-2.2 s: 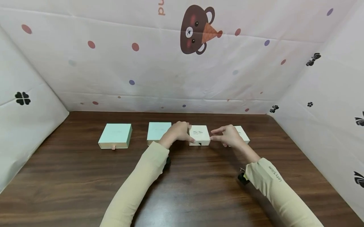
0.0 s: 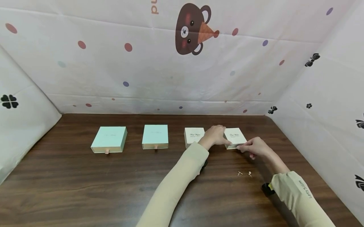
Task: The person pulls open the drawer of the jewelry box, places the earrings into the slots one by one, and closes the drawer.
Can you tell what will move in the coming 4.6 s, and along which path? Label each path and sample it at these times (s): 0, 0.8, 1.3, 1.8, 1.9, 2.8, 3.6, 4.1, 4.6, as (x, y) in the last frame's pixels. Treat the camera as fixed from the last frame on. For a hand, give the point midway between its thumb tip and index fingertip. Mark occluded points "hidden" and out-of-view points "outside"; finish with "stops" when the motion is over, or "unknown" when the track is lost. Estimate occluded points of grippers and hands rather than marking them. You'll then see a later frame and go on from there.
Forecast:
right hand: (242, 151) (241, 152) (241, 154) (242, 157) (242, 158) (245, 163) (246, 166) (247, 168) (250, 173)

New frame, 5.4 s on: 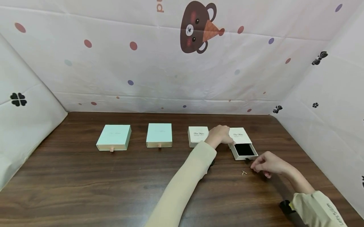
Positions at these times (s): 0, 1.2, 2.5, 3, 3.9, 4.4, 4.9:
small pearl earring: (253, 170) (257, 165) (251, 155) (247, 152) (243, 149) stops
right hand: (256, 171) (258, 165) (254, 155) (249, 152) (245, 151) stops

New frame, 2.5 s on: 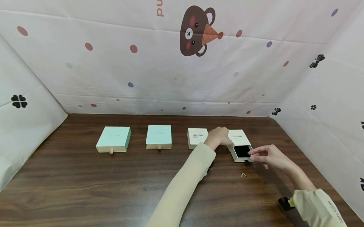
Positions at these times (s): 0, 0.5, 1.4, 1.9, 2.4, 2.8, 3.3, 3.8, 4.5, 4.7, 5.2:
small pearl earring: (250, 156) (246, 153) (242, 151) (241, 153) stops
right hand: (253, 157) (248, 154) (244, 153) (244, 154) (243, 155) (243, 155) (244, 155) (244, 153) (244, 153) (244, 155) (243, 156)

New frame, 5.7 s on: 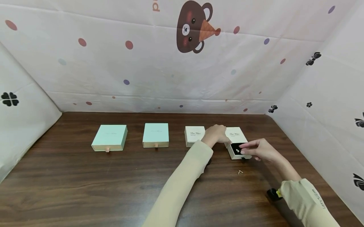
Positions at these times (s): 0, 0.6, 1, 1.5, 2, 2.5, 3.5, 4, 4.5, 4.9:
small pearl earring: (240, 172) (240, 172) (240, 172) (240, 172) (240, 172) (239, 172) (240, 170) (242, 166) (243, 158) (244, 154)
right hand: (243, 151) (246, 159) (245, 166) (243, 170) (242, 173) (242, 174) (244, 172) (245, 168) (246, 160) (246, 155)

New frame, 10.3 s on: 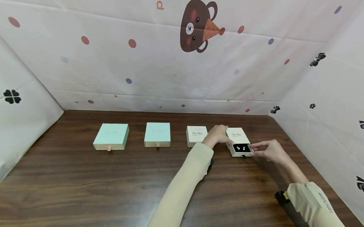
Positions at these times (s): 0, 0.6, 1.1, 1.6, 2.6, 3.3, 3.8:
right hand: (253, 151) (252, 148) (251, 145) (250, 143) (250, 142) (249, 141) (247, 137)

